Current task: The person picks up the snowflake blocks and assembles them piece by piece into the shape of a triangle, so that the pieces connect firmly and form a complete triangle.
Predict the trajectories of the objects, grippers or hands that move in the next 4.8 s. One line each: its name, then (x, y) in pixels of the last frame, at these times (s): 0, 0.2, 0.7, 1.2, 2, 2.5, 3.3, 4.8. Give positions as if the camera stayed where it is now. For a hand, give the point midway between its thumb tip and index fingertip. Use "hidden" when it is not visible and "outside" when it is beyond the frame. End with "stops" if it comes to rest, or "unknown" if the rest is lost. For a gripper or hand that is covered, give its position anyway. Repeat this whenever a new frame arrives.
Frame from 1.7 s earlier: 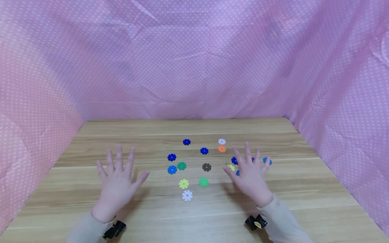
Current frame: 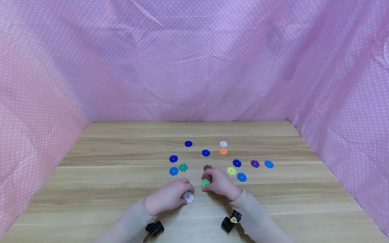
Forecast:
white snowflake block: (188, 197) (189, 198) (191, 190) (187, 175) (188, 175) (188, 176) (188, 175) (147, 167)
light green snowflake block: (205, 183) (206, 183) (206, 179) (200, 174) (198, 174) (196, 175) (193, 174) (157, 167)
left hand: (190, 202) (189, 204) (191, 192) (187, 177) (189, 179) (188, 181) (186, 179) (151, 166)
right hand: (201, 187) (202, 189) (201, 185) (196, 175) (194, 175) (193, 177) (191, 175) (178, 186)

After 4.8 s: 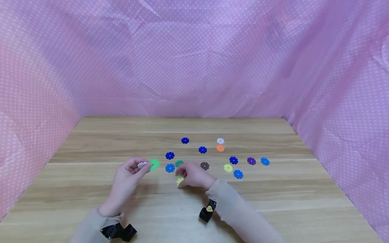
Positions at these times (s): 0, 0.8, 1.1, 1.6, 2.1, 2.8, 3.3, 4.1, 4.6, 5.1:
white snowflake block: (143, 165) (149, 165) (150, 166) (161, 167) (173, 168) (176, 170) (177, 171) (177, 170) (172, 173) (169, 173)
light green snowflake block: (154, 165) (160, 165) (161, 166) (171, 167) (182, 169) (185, 172) (187, 172) (187, 170) (181, 173) (178, 174)
yellow snowflake block: (181, 182) (181, 182) (183, 178) (187, 175) (195, 170) (195, 170) (196, 171) (194, 167) (191, 169) (188, 170)
left hand: (147, 164) (153, 166) (154, 167) (163, 168) (176, 170) (178, 172) (179, 173) (183, 172) (187, 175) (183, 176)
right hand: (174, 183) (176, 186) (177, 182) (183, 179) (192, 172) (193, 174) (195, 175) (193, 172) (194, 172) (221, 161)

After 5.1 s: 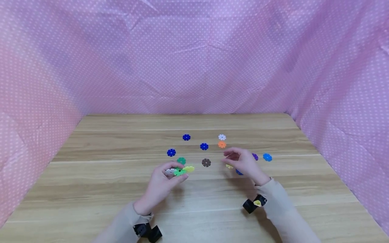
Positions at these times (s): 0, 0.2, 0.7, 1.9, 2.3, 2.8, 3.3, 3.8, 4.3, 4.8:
yellow snowflake block: (229, 165) (229, 165) (230, 163) (217, 163) (207, 164) (201, 171) (200, 171) (201, 171) (200, 174) (200, 175)
left hand: (184, 175) (183, 175) (184, 176) (185, 177) (186, 176) (187, 177) (188, 178) (189, 180) stops
right hand: (223, 159) (228, 160) (227, 165) (217, 163) (206, 164) (200, 169) (199, 170) (199, 171) (198, 174) (197, 175)

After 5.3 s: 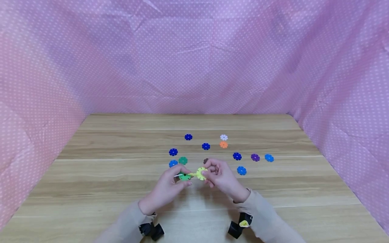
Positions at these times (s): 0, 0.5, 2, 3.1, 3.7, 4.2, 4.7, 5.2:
white snowflake block: (177, 175) (177, 175) (171, 166) (172, 170) stops
light green snowflake block: (185, 177) (184, 177) (180, 169) (181, 173) stops
yellow snowflake block: (193, 174) (191, 174) (188, 167) (190, 171) (190, 172) (191, 173) (192, 171) (191, 170)
yellow snowflake block: (202, 173) (200, 173) (196, 168) (199, 172) (199, 172) (201, 174) (201, 171) (200, 169)
light blue snowflake block: (242, 170) (242, 170) hidden (241, 171) (239, 172) (229, 171) (215, 169) (211, 166)
left hand: (190, 181) (190, 181) (185, 172) (187, 176) (186, 178) (187, 179) (188, 177) (187, 175)
right hand: (199, 174) (197, 174) (215, 164) (239, 172) (238, 174) (228, 173) (213, 170) (211, 168)

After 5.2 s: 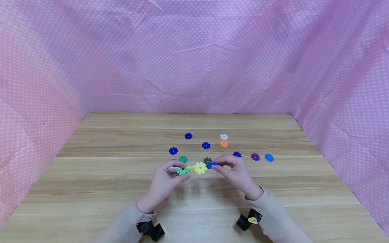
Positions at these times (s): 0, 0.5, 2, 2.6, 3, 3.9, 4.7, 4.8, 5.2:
white snowflake block: (174, 169) (173, 169) (176, 170) (175, 167) (175, 165) (186, 134) (183, 135) stops
light green snowflake block: (183, 171) (182, 171) (184, 172) (183, 168) (182, 168) (189, 142) (184, 142) stops
yellow snowflake block: (191, 169) (191, 168) (192, 171) (191, 170) (191, 170) (192, 149) (186, 150) stops
yellow snowflake block: (200, 168) (200, 168) (202, 170) (199, 172) (199, 172) (195, 157) (187, 158) (186, 159) (185, 160)
light blue snowflake block: (211, 165) (210, 165) (210, 168) (208, 170) (207, 174) (198, 164) (189, 166) (188, 166) (186, 168)
left hand: (187, 174) (187, 173) (189, 176) (187, 169) (186, 165) (181, 153) (187, 166) (185, 167) (184, 168)
right hand: (211, 167) (209, 168) (210, 172) (207, 175) (207, 175) (199, 167) (192, 169) (196, 167) (227, 149)

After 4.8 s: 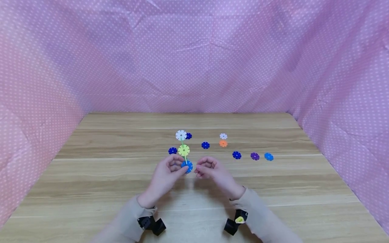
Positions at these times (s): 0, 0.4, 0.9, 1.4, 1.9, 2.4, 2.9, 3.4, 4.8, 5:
white snowflake block: (181, 135) (180, 136) (179, 138) (179, 137) (180, 136) (180, 137) (180, 137) (183, 139) (190, 141) (190, 140)
light green snowflake block: (182, 142) (181, 144) (181, 146) (180, 144) (182, 143) (181, 144) (182, 144) (184, 146) (190, 148) (190, 147)
yellow snowflake block: (184, 151) (183, 152) (182, 154) (181, 151) (182, 151) (181, 151) (182, 152) (185, 154) (190, 155) (190, 155)
dark blue snowflake block: (236, 155) (236, 155) (236, 155) (236, 154) (237, 155) (231, 157) (214, 161) (199, 168) stops
right hand: (195, 167) (227, 148) (234, 154) (233, 155) (233, 158) (229, 159) (212, 163) (199, 170) (198, 175) (197, 173)

